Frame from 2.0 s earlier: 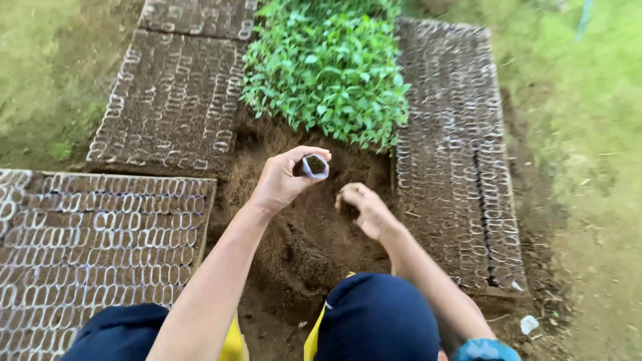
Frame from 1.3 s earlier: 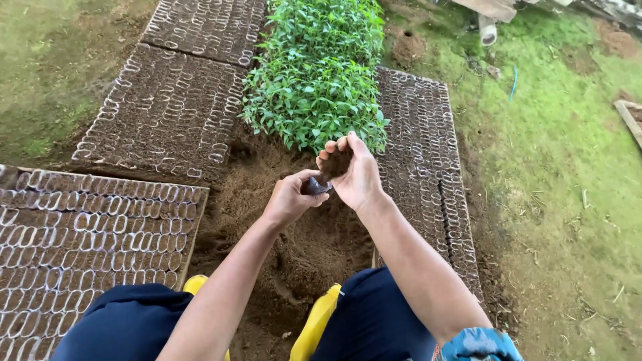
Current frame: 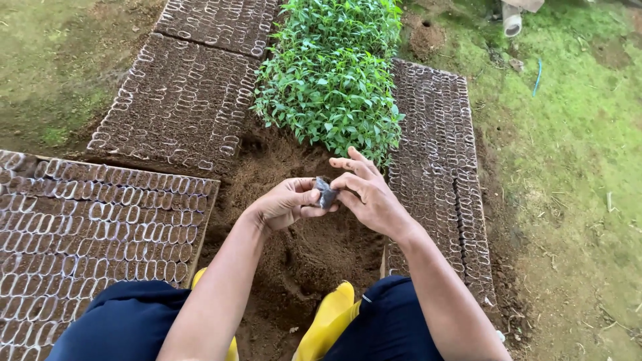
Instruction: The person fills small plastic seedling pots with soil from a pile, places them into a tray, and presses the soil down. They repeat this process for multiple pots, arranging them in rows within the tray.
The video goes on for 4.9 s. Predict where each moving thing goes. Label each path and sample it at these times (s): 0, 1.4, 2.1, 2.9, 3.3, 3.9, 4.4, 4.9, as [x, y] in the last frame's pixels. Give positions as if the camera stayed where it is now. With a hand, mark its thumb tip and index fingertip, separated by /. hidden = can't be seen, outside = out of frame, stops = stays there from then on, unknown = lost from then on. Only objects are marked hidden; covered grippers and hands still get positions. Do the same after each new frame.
small translucent plastic seedling pot: [325, 194] [288, 179] [307, 204] [301, 201] [316, 190] [308, 201] [305, 207] [308, 207]
left hand: [324, 194]/[327, 191] [299, 191]/[295, 167] [317, 220]/[316, 200] [316, 221]/[308, 214] [305, 196]/[312, 180] [303, 194]/[315, 190] [307, 206]/[317, 199] [311, 224]/[319, 200]
right hand: [335, 195]/[329, 190] [294, 222]/[304, 205] [350, 153]/[344, 162] [300, 201]/[298, 211] [325, 197]/[319, 185] [339, 200]/[314, 194] [337, 220]/[306, 203] [325, 210]/[329, 205]

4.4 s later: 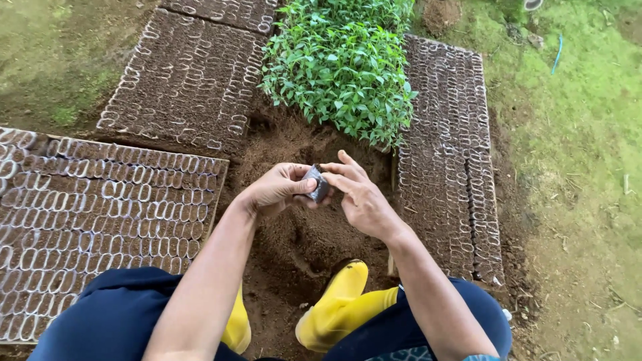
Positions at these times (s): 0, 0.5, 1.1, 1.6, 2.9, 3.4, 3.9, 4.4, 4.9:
small translucent plastic seedling pot: [316, 183] [319, 184] [307, 180] [309, 180] [319, 197] [319, 187] [322, 194] [312, 199] [307, 178]
left hand: [318, 182]/[327, 176] [322, 201]/[329, 177] [321, 189]/[322, 183] [318, 193]/[320, 173] [329, 200]/[336, 193] [309, 167]/[328, 180] [320, 197]/[329, 187] [320, 195]/[319, 194] [315, 191]/[313, 170]
right hand: [348, 197]/[317, 179] [336, 187]/[340, 181] [339, 196]/[309, 175] [327, 236]/[328, 226] [348, 210]/[316, 181] [335, 189]/[335, 184] [349, 190]/[322, 174] [342, 208]/[314, 186] [333, 248]/[336, 238]

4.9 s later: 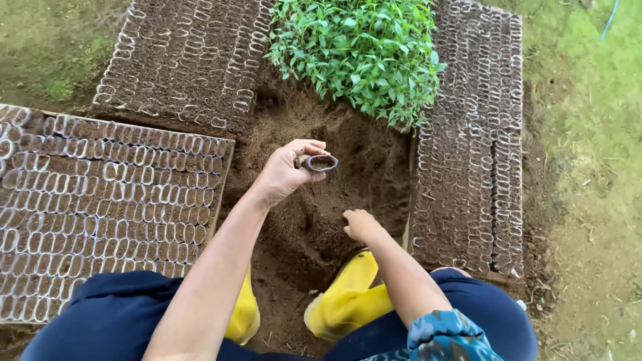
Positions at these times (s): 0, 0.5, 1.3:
small translucent plastic seedling pot: [319, 163] [332, 172] [330, 194]
left hand: [327, 178]/[326, 154] [337, 186]/[342, 163] [338, 195]/[344, 187]
right hand: [344, 229]/[347, 219] [354, 154]/[348, 143] [371, 207]/[328, 179]

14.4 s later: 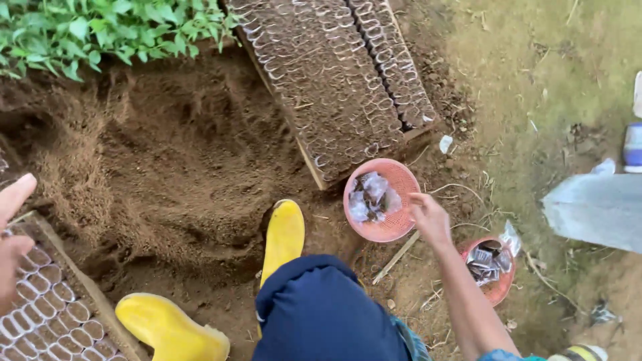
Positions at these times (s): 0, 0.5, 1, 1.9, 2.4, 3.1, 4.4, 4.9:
small translucent plastic seedling pot: hidden hidden [373, 185] [255, 169] [239, 184] [237, 198] hidden [196, 165]
left hand: [18, 237]/[31, 179] [147, 270]/[145, 224] [215, 230]/[222, 196] [261, 195]/[242, 170] [240, 188]/[233, 188] [236, 207]/[224, 203] [207, 186]/[207, 189] [198, 185]/[204, 188]
right hand: [412, 205]/[407, 196] [372, 192]/[372, 195] [375, 183]/[375, 179] [267, 167]/[266, 166] [257, 188]/[245, 174] [238, 197]/[237, 191] [210, 150]/[206, 152] [177, 156]/[183, 149]

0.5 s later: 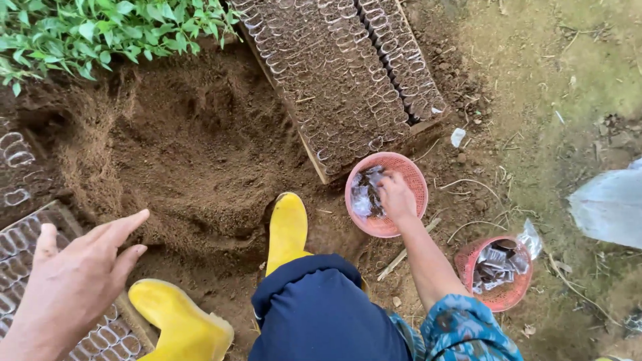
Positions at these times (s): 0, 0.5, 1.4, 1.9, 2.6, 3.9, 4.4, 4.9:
small translucent plastic seedling pot: hidden [373, 176] [250, 159] [234, 174] [235, 188] hidden [203, 157] [205, 174]
left hand: [146, 254]/[145, 211] [207, 216]/[214, 184] [252, 183]/[237, 160] [237, 178]/[231, 178] [236, 197]/[224, 192] [213, 178]/[214, 180] [204, 177]/[210, 179] [200, 183]/[203, 189]
right hand: [378, 185]/[378, 188] [375, 174]/[375, 170] [263, 157]/[262, 156] [250, 177]/[236, 163] [235, 187]/[234, 181] [213, 142]/[210, 144] [177, 147]/[186, 140] [228, 200]/[222, 180]

